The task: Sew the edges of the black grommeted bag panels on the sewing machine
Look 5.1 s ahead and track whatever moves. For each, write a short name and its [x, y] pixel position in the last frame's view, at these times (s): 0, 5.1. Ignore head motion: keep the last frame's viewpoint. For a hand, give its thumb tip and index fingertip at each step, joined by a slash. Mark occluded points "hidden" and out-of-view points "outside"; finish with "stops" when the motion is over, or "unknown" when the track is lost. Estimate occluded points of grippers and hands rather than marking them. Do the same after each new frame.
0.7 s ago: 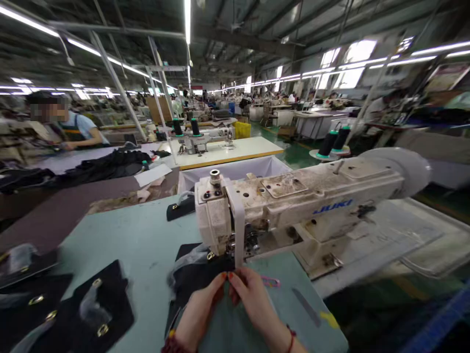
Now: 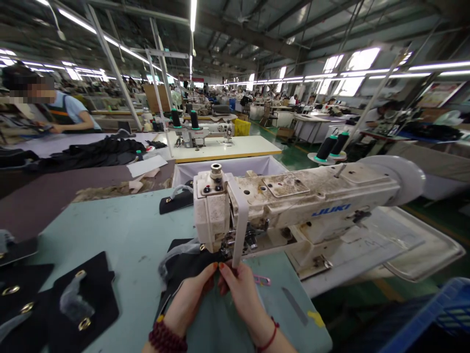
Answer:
black bag panel with plastic-wrapped handle: [188, 273] [199, 308]
left hand: [217, 264]/[221, 268] [220, 256]/[223, 254]

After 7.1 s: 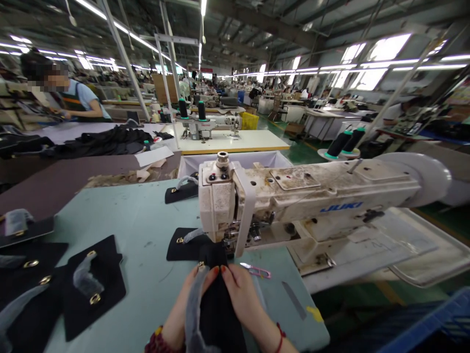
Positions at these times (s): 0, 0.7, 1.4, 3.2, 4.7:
black bag panel with plastic-wrapped handle: [214, 309] [214, 311] [215, 312] [215, 299] [214, 283]
right hand: [223, 267]/[225, 284] [232, 289]/[224, 308] [230, 291]/[234, 316] [227, 278]/[233, 302] [223, 253]/[232, 270]

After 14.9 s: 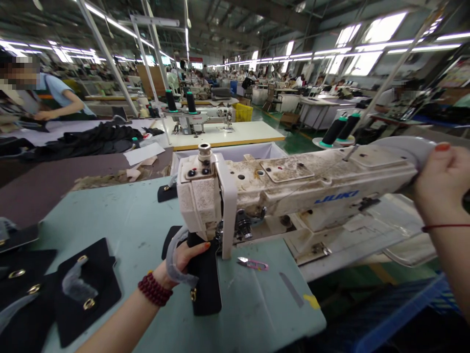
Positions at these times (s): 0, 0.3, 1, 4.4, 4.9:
black bag panel with plastic-wrapped handle: [204, 269] [206, 273] [204, 274] [206, 263] [212, 262]
left hand: [210, 244]/[217, 237] [210, 245]/[216, 239] [208, 244]/[216, 235] [208, 237]/[213, 232] [227, 276]/[214, 248]
right hand: [439, 154]/[427, 160] [301, 236]/[282, 238] [210, 256]/[216, 274] unknown

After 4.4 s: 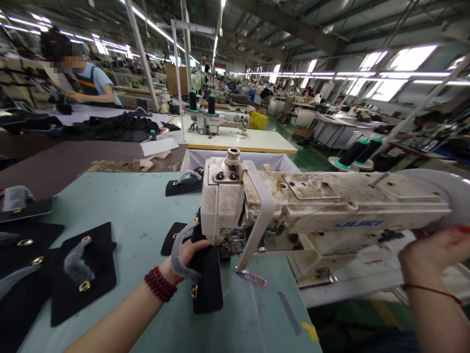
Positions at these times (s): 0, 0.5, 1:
left hand: [212, 241]/[217, 236] [227, 285]/[216, 252] [222, 281]/[218, 252]

